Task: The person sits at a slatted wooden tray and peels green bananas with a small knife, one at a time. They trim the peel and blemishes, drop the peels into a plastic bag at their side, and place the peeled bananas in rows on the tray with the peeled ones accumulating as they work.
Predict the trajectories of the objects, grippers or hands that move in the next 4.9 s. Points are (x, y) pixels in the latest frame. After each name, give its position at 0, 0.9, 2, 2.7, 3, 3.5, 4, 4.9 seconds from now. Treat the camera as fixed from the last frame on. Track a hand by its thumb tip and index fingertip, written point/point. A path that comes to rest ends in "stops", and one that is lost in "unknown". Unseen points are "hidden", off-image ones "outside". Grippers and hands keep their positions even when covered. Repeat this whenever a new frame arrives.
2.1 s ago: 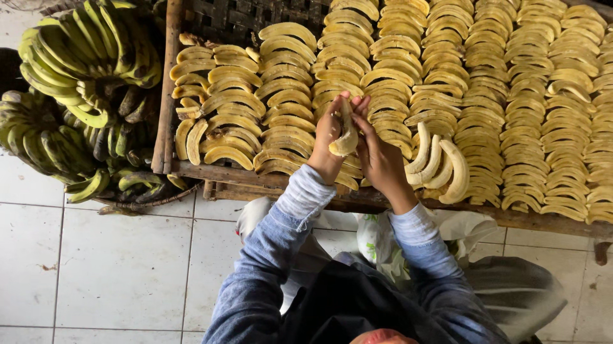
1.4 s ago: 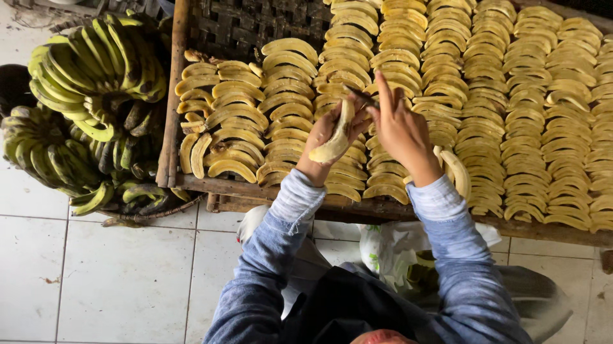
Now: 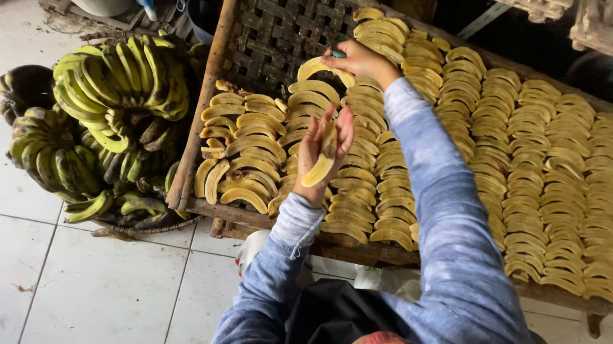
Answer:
small knife with teal handle: (337, 54) (326, 63) (334, 48) (370, 72) (455, 168) (436, 191) (475, 214) (388, 238)
peeled banana: (325, 158) (300, 153) (327, 62) stops
peeled banana: (434, 213) (434, 213) (434, 213) (434, 213) (434, 213) (434, 230) (460, 251) (366, 190)
left hand: (312, 116)/(332, 105) (272, 119)/(281, 103) (282, 125)/(284, 114) (274, 121)/(283, 107) (334, 129)/(344, 122) (413, 176)/(414, 175) (419, 194)/(454, 172) (334, 160)/(333, 139)
right hand: (313, 63)/(317, 63) (315, 73)/(321, 89) (310, 54)/(310, 49) (357, 74)/(358, 52) (439, 161)/(444, 159) (434, 197)/(449, 193) (447, 220)/(458, 206) (395, 251)/(397, 230)

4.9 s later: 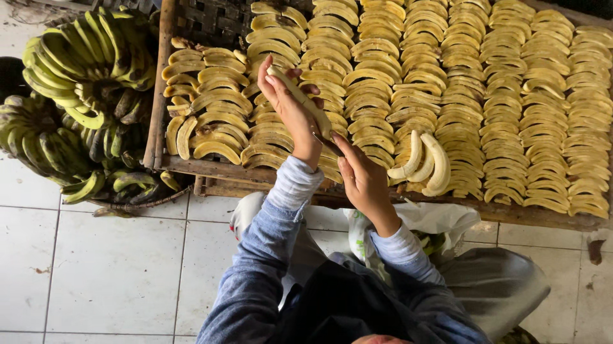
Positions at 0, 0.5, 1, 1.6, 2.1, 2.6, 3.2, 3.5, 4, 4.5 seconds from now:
small knife with teal handle: (330, 145) (327, 138) hidden hidden (303, 57) (306, 84) (283, 77) (266, 39) outside outside
peeled banana: (302, 99) (305, 101) (311, 102) (311, 103) (306, 94) (286, 111) (274, 111) (302, 98) (277, 90) (275, 91)
left hand: (269, 76)/(268, 58) (281, 75)/(286, 63) (289, 78)/(298, 63) (299, 81)/(304, 68) (296, 63)/(310, 51) (317, 95)/(318, 77) (303, 67)/(320, 61) (302, 73)/(313, 60) (258, 72)/(261, 62) (254, 72)/(260, 61)
right hand: (340, 158)/(337, 135) (333, 145)/(330, 123) (324, 123)/(318, 98) (316, 96)/(307, 73) (319, 69)/(315, 46) (308, 99)/(295, 78) (295, 84)/(279, 64) (286, 44)/(269, 25) outside outside

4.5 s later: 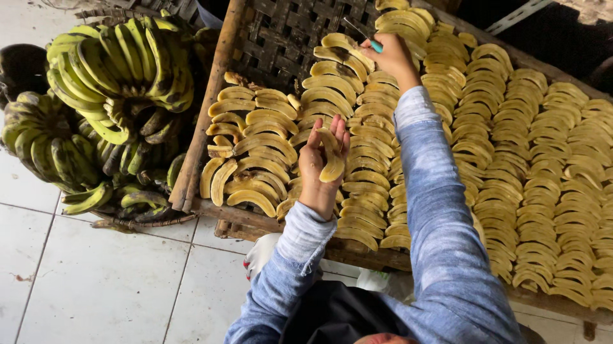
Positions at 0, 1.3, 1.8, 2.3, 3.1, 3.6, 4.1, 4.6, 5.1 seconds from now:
small knife with teal handle: (370, 40) (350, 63) (371, 25) (383, 32) (465, 230) (471, 213) (428, 263) (414, 248) hidden
peeled banana: (332, 155) (328, 85) (352, 31) (347, 39) stops
peeled banana: hidden hidden hidden hidden (460, 227) (447, 222) (408, 207) (395, 201) (402, 201)
left hand: (315, 131)/(321, 119) (290, 125)/(294, 120) (298, 122)/(301, 117) (298, 121)/(303, 110) (400, 156)/(410, 154) (449, 191)/(445, 167) (380, 179)/(378, 153) (368, 168)/(376, 151) (389, 161)/(402, 154)
right hand: (347, 40)/(349, 34) (335, 84)/(336, 77) (337, 21)/(342, 11) (369, 25)/(369, 16) (455, 225)/(476, 227) (454, 221)/(451, 218) (435, 278)/(442, 253) (419, 259)/(426, 241) (413, 243)/(418, 222)

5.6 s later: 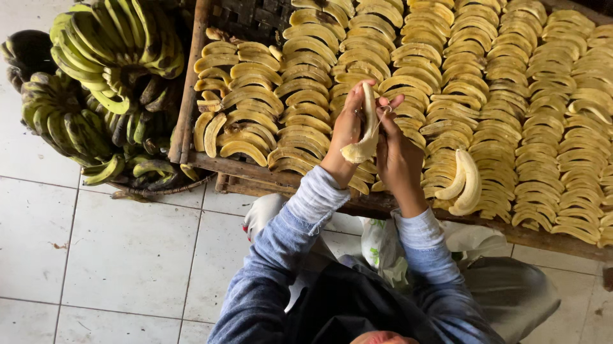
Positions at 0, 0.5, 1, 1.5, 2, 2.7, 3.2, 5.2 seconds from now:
small knife with teal handle: hidden hidden (406, 66) (480, 70) (353, 125) outside outside outside
peeled banana: (369, 126) (368, 126) (364, 122) (351, 109) (339, 121) (311, 97) (317, 99) outside
left hand: (357, 89)/(372, 85) (359, 94)/(376, 88) (371, 79)/(395, 72) (340, 72)/(356, 60) (350, 77)/(366, 70) (292, 63)/(302, 53) (299, 67)/(308, 56) (273, 57)/(270, 54)
right hand: (380, 134)/(383, 111) (382, 114)/(383, 90) (419, 73)/(438, 40) (461, 83)/(481, 77) (361, 107)/(344, 98) outside outside outside

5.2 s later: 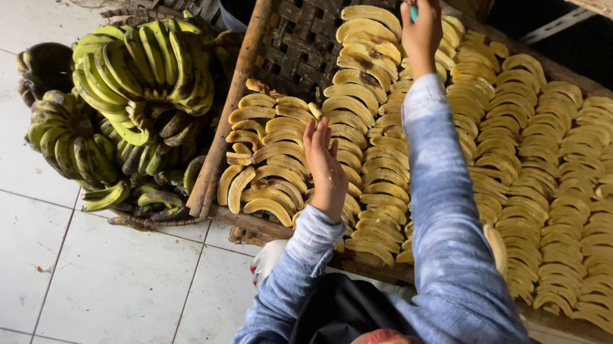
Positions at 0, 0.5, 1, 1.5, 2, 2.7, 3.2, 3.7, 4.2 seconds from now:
small knife with teal handle: (414, 12) (537, 252) (516, 265) (512, 243) (467, 304) (438, 277) hidden hidden hidden
large peeled banana: (497, 248) (497, 248) (502, 249) (466, 230) (445, 228) (431, 222) (426, 214) (414, 208) (398, 194)
left hand: (320, 127)/(314, 117) (414, 158)/(422, 154) (462, 196)/(463, 190) (479, 203)/(492, 186) (430, 202)/(438, 180) (420, 188)/(430, 170) (412, 176)/(424, 164) (399, 170)/(413, 160) (385, 157)/(402, 152)
right hand: outside (524, 240)/(529, 242) (503, 258)/(523, 262) (491, 241)/(481, 233) (474, 315)/(480, 289) (449, 290)/(457, 267) (440, 262)/(448, 239) (432, 239)/(436, 217) (416, 208)/(417, 186)

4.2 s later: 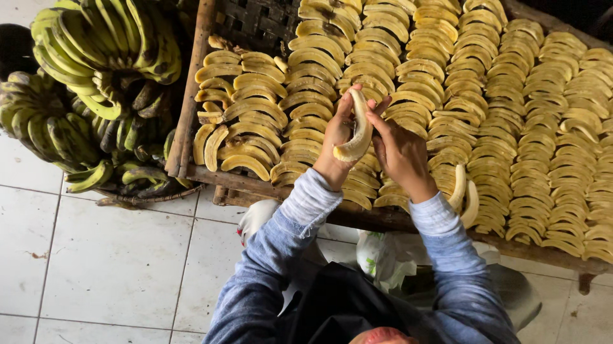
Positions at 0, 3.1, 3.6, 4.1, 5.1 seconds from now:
small knife with teal handle: hidden outside outside outside (471, 192)
large peeled banana: (360, 129) outside outside outside hidden
left hand: (345, 94)/(360, 87) (274, 67)/(266, 67) (293, 78)/(283, 77) (284, 76)/(278, 78) (393, 114)/(396, 112)
right hand: (375, 136)/(370, 111) outside unknown

